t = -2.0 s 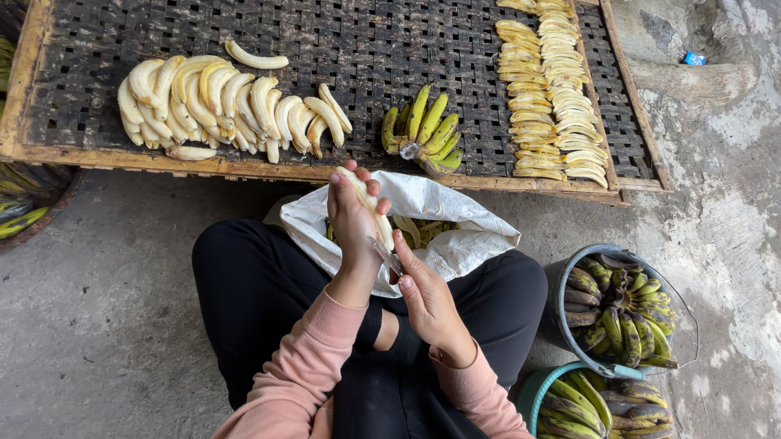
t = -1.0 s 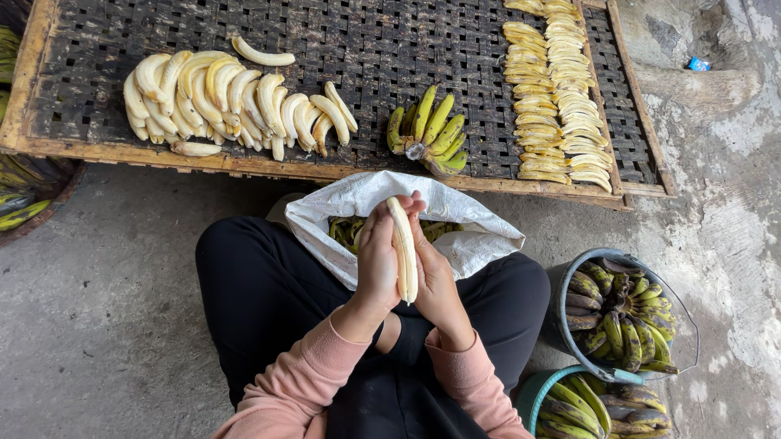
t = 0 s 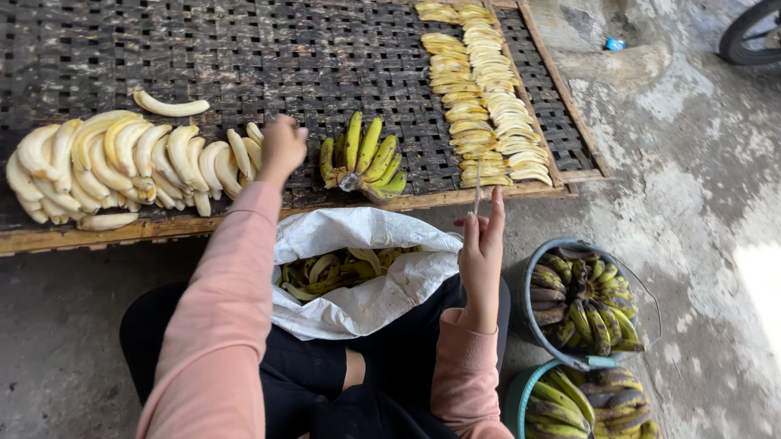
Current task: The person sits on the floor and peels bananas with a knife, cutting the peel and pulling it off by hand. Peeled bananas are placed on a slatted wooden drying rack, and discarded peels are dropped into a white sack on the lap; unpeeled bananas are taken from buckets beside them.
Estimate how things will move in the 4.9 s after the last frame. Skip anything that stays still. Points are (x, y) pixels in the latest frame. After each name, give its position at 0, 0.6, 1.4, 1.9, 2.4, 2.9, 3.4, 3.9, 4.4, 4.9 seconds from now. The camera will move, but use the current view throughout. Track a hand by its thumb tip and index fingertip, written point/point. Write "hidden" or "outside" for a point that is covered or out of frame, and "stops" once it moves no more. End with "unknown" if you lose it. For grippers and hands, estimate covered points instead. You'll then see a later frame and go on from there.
knife: (477, 201) (461, 200) (392, 238) (350, 264) (391, 264) (379, 254) (407, 250) (445, 249) (380, 248) (395, 271)
peeled banana: (277, 207) (237, 158) stops
banana: (353, 140) (350, 145) (359, 217) (323, 289) (299, 279) (325, 256) (350, 266) (311, 251) (295, 245) (327, 247)
banana peel: hidden hidden hidden hidden (357, 254) (366, 256) (375, 257) (400, 262) hidden hidden
left hand: (301, 128)/(290, 123) (364, 172)/(350, 141) (362, 214)/(360, 184) (333, 262)/(334, 246) (322, 264)/(310, 249) (312, 241)/(320, 220) (329, 238)/(344, 225) (315, 248)/(307, 228) (246, 208)/(272, 180) (291, 218)/(305, 197)
right hand: (471, 215)/(500, 185) (456, 223)/(476, 196) (397, 261)/(415, 213) (356, 285)/(370, 248) (404, 253)/(379, 265) (359, 273)/(368, 248) (386, 257)/(380, 262) (422, 257)/(414, 262) (378, 276)/(377, 246) (359, 284)/(365, 258)

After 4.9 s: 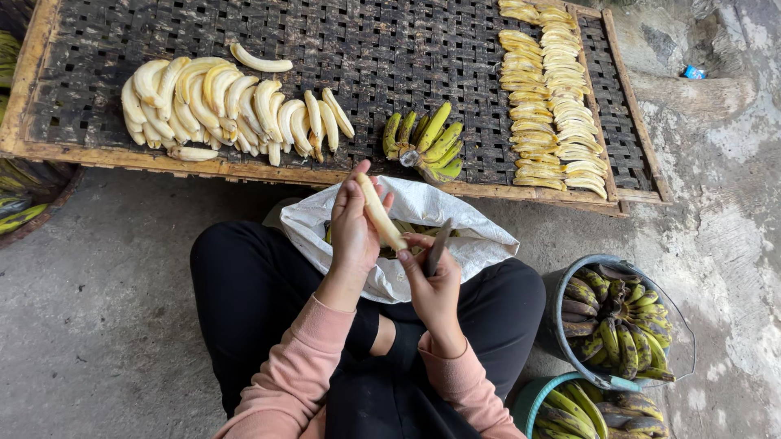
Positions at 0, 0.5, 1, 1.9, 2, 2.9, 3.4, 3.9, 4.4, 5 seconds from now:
knife: (437, 249) (391, 260) (397, 267) hidden hidden (501, 178) (521, 194) (511, 194) (406, 231) (406, 242)
banana: (379, 212) (368, 203) (374, 207) (404, 250) (404, 252) (329, 153) (298, 112) stops
banana: (390, 135) (390, 135) (390, 135) (390, 135) (390, 135) (390, 135) (394, 133) (388, 142) (404, 202) (409, 213)
left hand: (349, 181)/(363, 164) (326, 161)/(356, 156) (333, 160)/(365, 161) (378, 196)/(404, 207) (379, 200)/(405, 210) (316, 101)/(298, 74) (385, 167)/(395, 142) (396, 106)/(395, 131) (378, 172)/(402, 184) (381, 195)/(411, 204)
right hand: (401, 254)/(410, 231) (401, 279)/(400, 234) (400, 279)/(398, 240) (405, 258)/(410, 221) (403, 257)/(409, 220) (493, 197)/(532, 164) (514, 211)/(551, 186) (504, 210)/(542, 184) (411, 246)/(431, 198) (405, 257)/(418, 225)

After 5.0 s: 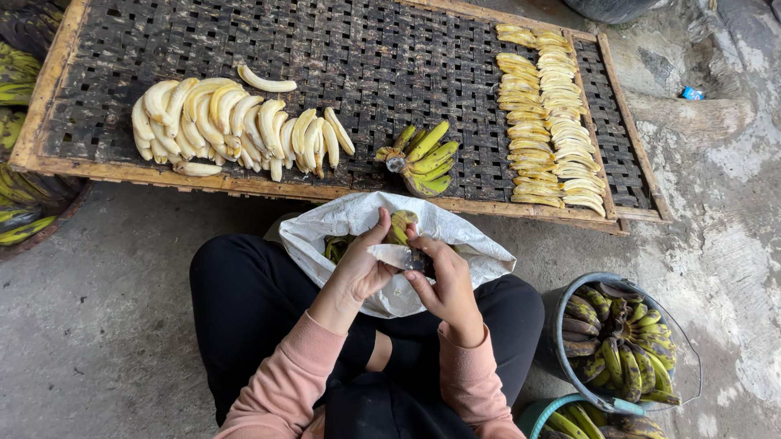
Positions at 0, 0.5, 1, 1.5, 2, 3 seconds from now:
knife: (403, 257) (452, 230) (426, 240) (442, 236) (426, 238) (423, 236)
banana: (400, 228) (345, 244) (375, 253) (396, 262) (388, 256) (376, 230)
left hand: (379, 211)/(409, 220) (335, 235)/(356, 225) (360, 235)/(381, 234) (377, 238)/(393, 239) (376, 229)/(385, 225) (400, 248)/(370, 205)
right hand: (402, 273)/(415, 240) (456, 236)/(447, 225) (408, 246)/(418, 219) (412, 241)/(408, 240) (400, 242)/(395, 241) (404, 250)/(401, 246)

